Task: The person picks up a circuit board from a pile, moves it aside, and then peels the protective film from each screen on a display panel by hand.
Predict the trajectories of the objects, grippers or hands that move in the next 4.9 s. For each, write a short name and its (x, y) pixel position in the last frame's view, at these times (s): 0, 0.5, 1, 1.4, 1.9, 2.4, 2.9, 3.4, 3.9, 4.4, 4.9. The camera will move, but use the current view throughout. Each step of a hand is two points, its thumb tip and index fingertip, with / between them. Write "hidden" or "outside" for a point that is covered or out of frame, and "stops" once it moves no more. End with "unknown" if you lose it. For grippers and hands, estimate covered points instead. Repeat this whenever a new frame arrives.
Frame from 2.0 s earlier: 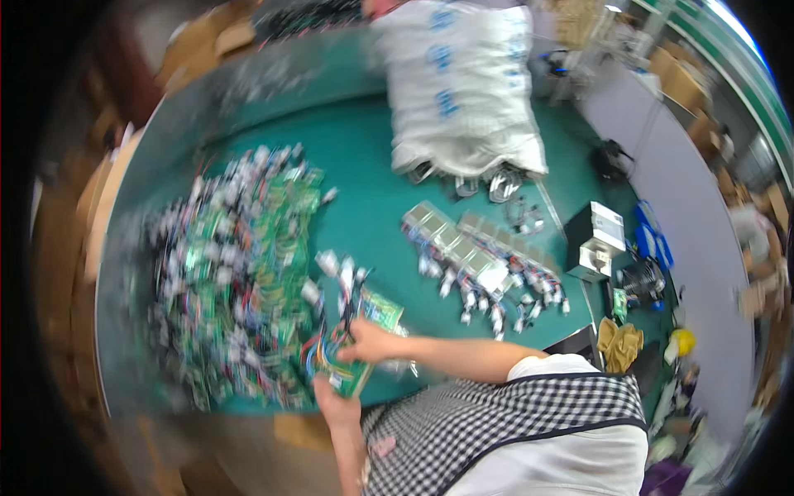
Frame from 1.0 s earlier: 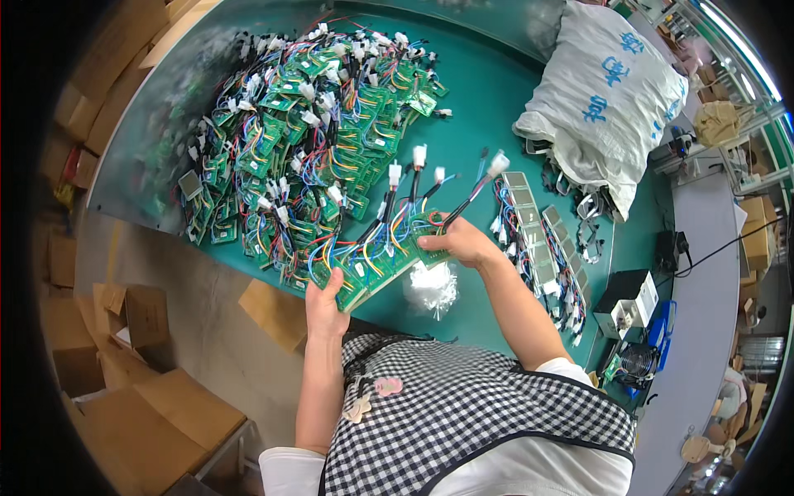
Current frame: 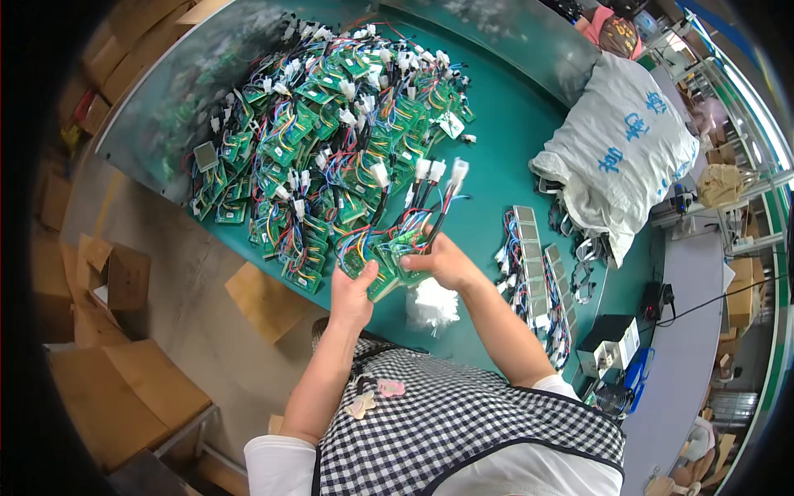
bunch of green circuit boards with wires: (386, 259) (332, 188) (333, 204) (335, 205) hidden hidden hidden hidden hidden hidden hidden
long six-screen display panel with wires: (532, 264) (532, 264) (532, 264) (532, 264) (528, 265) (570, 245) (576, 265) (552, 222) (531, 205) (569, 231) (357, 246)
small green circuit board with wires: hidden hidden hidden hidden (365, 245) (364, 261) (377, 231) (400, 235) (392, 229) (374, 119) hidden
left hand: (378, 261)/(368, 238) (330, 208)/(317, 191) (348, 204)/(334, 180) (342, 210)/(334, 184) (351, 221)/(341, 198) (360, 273)/(368, 248) (376, 246)/(382, 241) (325, 205)/(339, 193) (399, 237)/(405, 226) (380, 128)/(397, 112) (381, 292)/(400, 256)
right hand: (403, 263)/(398, 233) (341, 203)/(346, 176) (348, 207)/(347, 177) (540, 253)/(552, 247) (522, 293)/(549, 283) (570, 293)/(585, 280) (578, 304)/(583, 294) (555, 286)/(557, 264) (542, 298)/(550, 260) (562, 319)/(568, 291) (435, 298)/(454, 234)

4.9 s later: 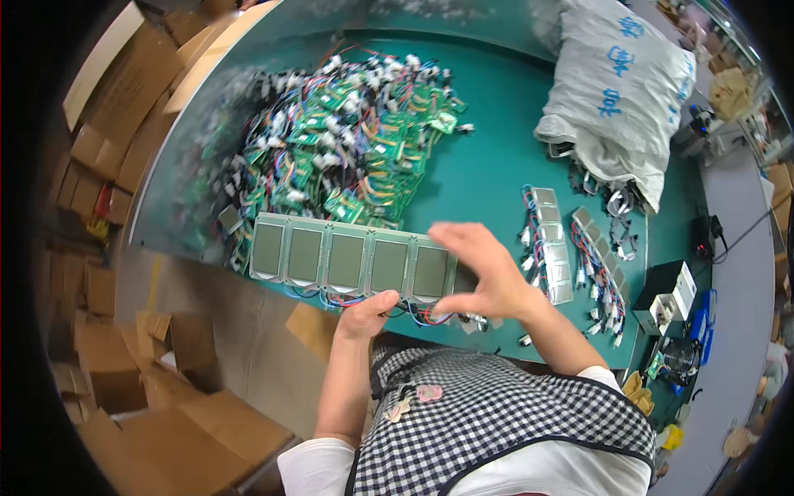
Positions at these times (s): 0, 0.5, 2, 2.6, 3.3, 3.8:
long six-screen display panel with wires: (367, 264) (369, 302) (365, 302) (355, 306) (365, 304) (363, 306)
left hand: (395, 300)/(407, 263) (408, 319)/(382, 278) (405, 316)/(395, 295) (396, 328)/(381, 294) (405, 344)/(397, 293) (403, 343)/(398, 296)
right hand: (443, 295)/(442, 230) (392, 293)/(369, 272) (381, 335)/(403, 304) (403, 265)/(403, 251) (412, 281)/(403, 269) (411, 283)/(403, 269)

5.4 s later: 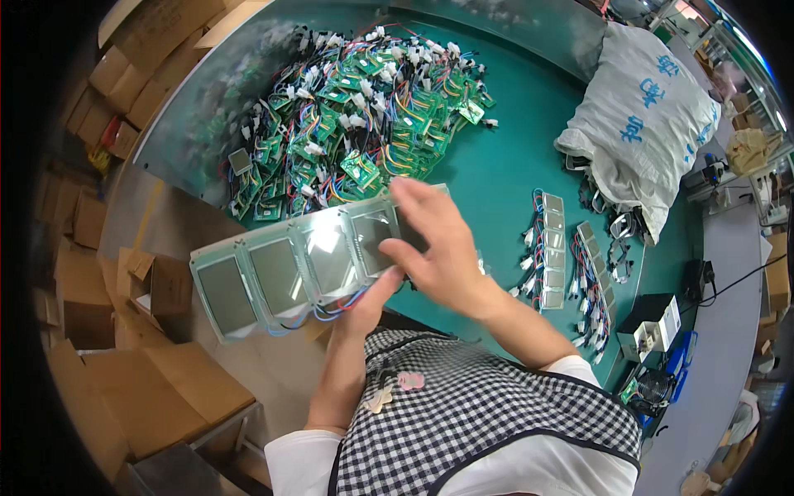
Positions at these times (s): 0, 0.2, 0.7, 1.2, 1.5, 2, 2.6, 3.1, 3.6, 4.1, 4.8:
long six-screen display panel with wires: (350, 249) (358, 258) (316, 248) (361, 255) (354, 256) (344, 257) (344, 254) (342, 254) (338, 259) (347, 270) (307, 252)
clear protective film: hidden (387, 238) (469, 278) hidden hidden hidden hidden hidden hidden hidden hidden
clear protective film: hidden hidden hidden hidden hidden hidden hidden hidden hidden (427, 252) (467, 270)
left hand: (395, 269)/(381, 232) (401, 275)/(383, 232) (344, 263)/(337, 239) (395, 278)/(374, 233) (387, 275)/(373, 237) (374, 280)/(366, 246) (360, 290)/(365, 247) (358, 292)/(366, 251) (355, 290)/(368, 256) (380, 293)/(374, 252) (332, 272)/(327, 243)
right hand: (393, 233)/(398, 211) (390, 244)/(391, 229) (473, 271)/(487, 269) (427, 252)/(419, 223) (438, 237)/(441, 215) (446, 238)/(446, 211) (452, 252)/(443, 240) (450, 254)/(442, 241) (446, 252)/(438, 242) (430, 257)/(445, 236) (473, 266)/(489, 258)

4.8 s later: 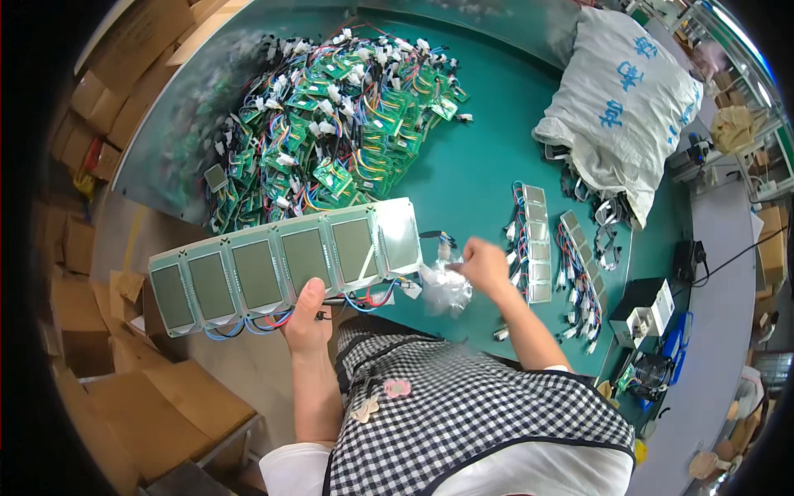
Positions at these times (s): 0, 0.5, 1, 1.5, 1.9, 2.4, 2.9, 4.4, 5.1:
long six-screen display panel with wires: (282, 267) (300, 274) (273, 271) (269, 283) (268, 286) (268, 290) (283, 311) (328, 285) (330, 277)
left hand: (308, 285)/(301, 255) (329, 295)/(315, 252) (301, 293)/(304, 258) (299, 309)/(301, 266) (297, 313)/(299, 268) (300, 312)/(298, 268) (323, 321)/(302, 284) (394, 293)/(362, 253) (400, 287)/(377, 257)
right hand: (455, 264)/(471, 255) (414, 258)/(412, 234) (433, 259)/(427, 248) (434, 259)/(425, 253) (435, 261)/(426, 254) (433, 261)/(425, 253) (431, 253)/(426, 248) (351, 275)/(324, 241) (340, 295)/(356, 275)

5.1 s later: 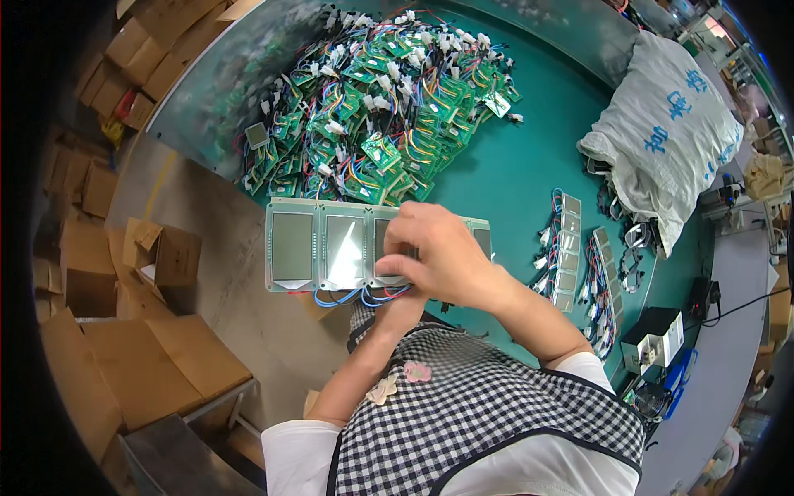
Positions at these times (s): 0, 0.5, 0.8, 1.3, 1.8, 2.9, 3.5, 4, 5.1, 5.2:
long six-screen display panel with wires: (372, 249) (369, 242) (364, 247) (367, 251) (368, 251) (362, 253) (369, 244) (367, 242) (368, 236) (350, 230)
clear protective film: hidden hidden hidden hidden hidden hidden hidden hidden (386, 235) (406, 284)
left hand: (438, 272)/(420, 238) (440, 270)/(438, 251) (435, 278)/(431, 258) (441, 294)/(438, 264) unknown
right hand: (384, 268)/(403, 250) (400, 280)/(419, 252) (414, 223)/(421, 210) (423, 237)/(413, 223) (425, 235)/(414, 220) (419, 235)/(412, 226) (390, 239)/(411, 183) (407, 204)/(414, 205) (395, 243)/(414, 239) (413, 289)/(445, 275)

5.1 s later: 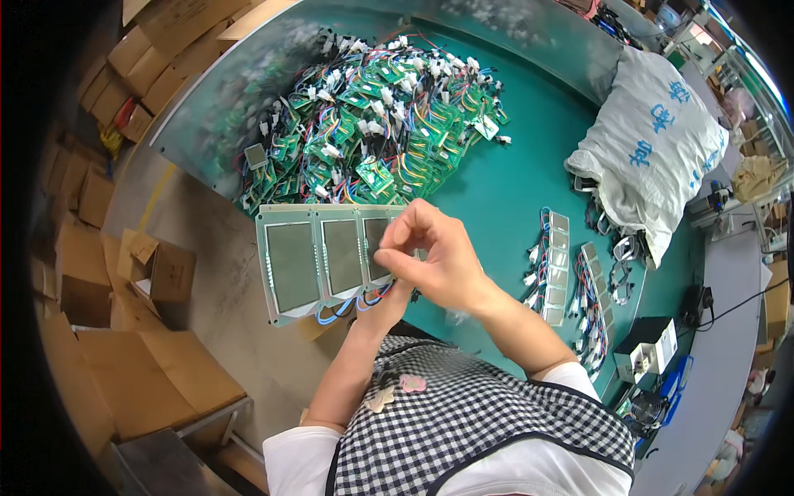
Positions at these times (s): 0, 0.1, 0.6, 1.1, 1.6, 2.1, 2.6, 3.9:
long six-screen display panel with wires: (363, 253) (346, 249) (341, 247) (367, 256) (381, 255) (376, 262) (384, 265) (383, 268)
clear protective film: (381, 252) (399, 297) hidden hidden hidden hidden hidden hidden
left hand: (415, 261)/(410, 244) (399, 257)/(395, 246) (402, 257)/(399, 251) (433, 283)/(415, 255) (435, 285)/(421, 258) (430, 293)/(421, 268) (405, 298)/(406, 274) (409, 300)/(410, 283)
right hand: (388, 259)/(406, 255) (405, 301)/(436, 288) (425, 278)/(453, 254) (368, 290)/(385, 266) (342, 295)/(374, 258) (383, 236)/(386, 218) (404, 244)/(392, 227) (398, 244)/(386, 230)

